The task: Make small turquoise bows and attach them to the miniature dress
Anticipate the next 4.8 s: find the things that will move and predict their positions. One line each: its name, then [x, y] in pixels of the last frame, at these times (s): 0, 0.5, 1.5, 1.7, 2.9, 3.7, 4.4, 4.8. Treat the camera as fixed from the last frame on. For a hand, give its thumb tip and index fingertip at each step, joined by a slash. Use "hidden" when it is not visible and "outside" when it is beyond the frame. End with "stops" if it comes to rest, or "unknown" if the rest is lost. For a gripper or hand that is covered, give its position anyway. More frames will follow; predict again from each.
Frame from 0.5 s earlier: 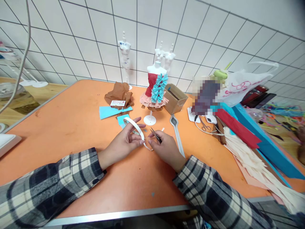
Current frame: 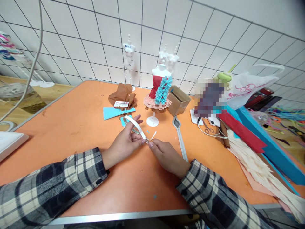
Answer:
black thread snips: [148, 141] [148, 141] [147, 143] [148, 142] [160, 139] [149, 140] [149, 141] [149, 143]
left hand: [147, 140]/[141, 115] [148, 142]/[141, 114] [150, 145]/[140, 112] [150, 145]/[141, 113] [148, 139]/[145, 128] [146, 136]/[144, 124] [147, 140]/[144, 118] [146, 142]/[145, 119]
right hand: [150, 144]/[154, 153] [149, 145]/[150, 152] [148, 144]/[149, 152] [149, 143]/[152, 152] [152, 143]/[152, 144] [154, 140]/[154, 151] [151, 140]/[152, 152] [150, 142]/[153, 153]

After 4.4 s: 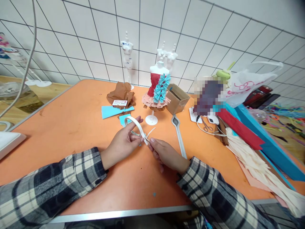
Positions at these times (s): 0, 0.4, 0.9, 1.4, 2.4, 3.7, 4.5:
black thread snips: [148, 140] [147, 142] [147, 141] [147, 139] [159, 138] [157, 137] [148, 138]
left hand: [145, 139]/[142, 117] [145, 141]/[143, 118] [144, 141]/[143, 116] [146, 141]/[142, 116] [147, 139]/[133, 109] [146, 140]/[140, 114] [144, 134]/[133, 109]
right hand: [149, 138]/[151, 150] [149, 140]/[152, 152] [149, 140]/[151, 152] [149, 140]/[150, 151] [150, 140]/[156, 147] [151, 144]/[149, 141] [152, 139]/[153, 150]

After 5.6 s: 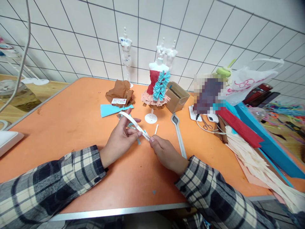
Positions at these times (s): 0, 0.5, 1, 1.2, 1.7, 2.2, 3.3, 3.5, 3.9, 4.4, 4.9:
black thread snips: [148, 135] [147, 136] [147, 136] [147, 136] [147, 136] [163, 134] [147, 137] [147, 139] stops
left hand: [143, 132]/[132, 108] [145, 135]/[133, 109] [146, 136]/[134, 108] [145, 136]/[133, 108] [145, 135]/[134, 109] [142, 133]/[134, 108] [143, 135]/[135, 108] [144, 136]/[136, 109] [146, 139]/[138, 110] [147, 139]/[137, 109] [148, 140]/[136, 109]
right hand: [151, 138]/[153, 148] [149, 139]/[153, 148] [149, 138]/[151, 146] [149, 139]/[152, 146] [149, 138]/[153, 146] [153, 137]/[156, 139] [151, 137]/[150, 148] [151, 138]/[150, 149] stops

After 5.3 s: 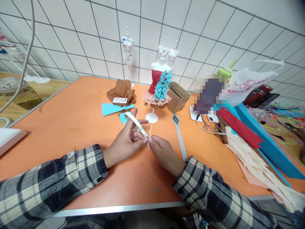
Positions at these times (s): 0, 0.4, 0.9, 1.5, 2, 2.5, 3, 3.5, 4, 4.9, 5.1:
left hand: [149, 139]/[138, 108] [149, 139]/[138, 108] [149, 139]/[135, 107] [150, 142]/[136, 108] [147, 136]/[137, 108] [145, 128]/[145, 118] [147, 132]/[141, 112] [146, 133]/[137, 108] [147, 135]/[139, 109] [148, 136]/[139, 109] [147, 134]/[136, 107]

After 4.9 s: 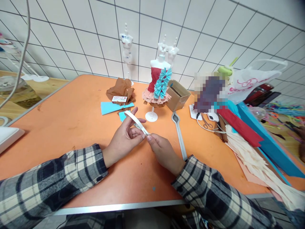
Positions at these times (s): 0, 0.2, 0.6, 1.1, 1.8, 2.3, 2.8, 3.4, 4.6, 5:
white double-sided tape roll: [135, 122] [132, 120] [122, 112] [128, 111] [112, 96] [112, 95] [112, 100] [113, 100] [115, 105] [120, 111]
black thread snips: [146, 135] [147, 134] [162, 130] [176, 120] stops
left hand: [148, 135]/[138, 108] [146, 133]/[135, 106] [133, 118]/[128, 105] [131, 118]/[132, 110] [118, 108]/[117, 105] [113, 110]/[112, 110] [111, 109]/[109, 111] [112, 109]/[111, 111] [119, 110]/[120, 111] [126, 114]/[126, 114]
right hand: [148, 137]/[148, 146] [149, 136]/[152, 146] [156, 132]/[156, 136] [148, 135]/[145, 127] [151, 138]/[146, 131] [156, 130]/[154, 127] [156, 126]/[154, 122] [150, 122]/[150, 116] [147, 124]/[146, 118] [133, 125]/[132, 123]

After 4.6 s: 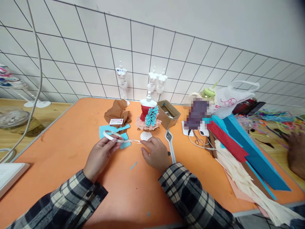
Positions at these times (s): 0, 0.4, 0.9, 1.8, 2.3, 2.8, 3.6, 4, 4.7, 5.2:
white double-sided tape roll: [113, 136] [117, 142] [119, 143] [125, 146] [112, 137] stops
long thin white tape strip: hidden hidden hidden hidden [139, 179] [141, 185] [143, 157] [160, 156] [184, 155] [170, 144]
short white tape strip: hidden hidden hidden hidden [134, 168] [139, 164] [137, 159] [129, 148] [118, 156] [121, 161]
left hand: [117, 139]/[117, 138] [123, 145]/[123, 141] [130, 151]/[125, 145] [129, 152]/[125, 147] [115, 145]/[116, 142] [138, 162]/[139, 162] [133, 151]/[133, 152] [115, 143]/[116, 141] [114, 141]/[115, 138] [122, 146]/[122, 144]
right hand: [143, 148]/[141, 141] [130, 151]/[128, 149] [129, 152]/[131, 155] [126, 165]/[123, 167] [133, 169]/[130, 168] [140, 161]/[139, 158] [146, 156]/[145, 155] [159, 160]/[158, 159] [174, 145]/[171, 139] [170, 145]/[169, 140]

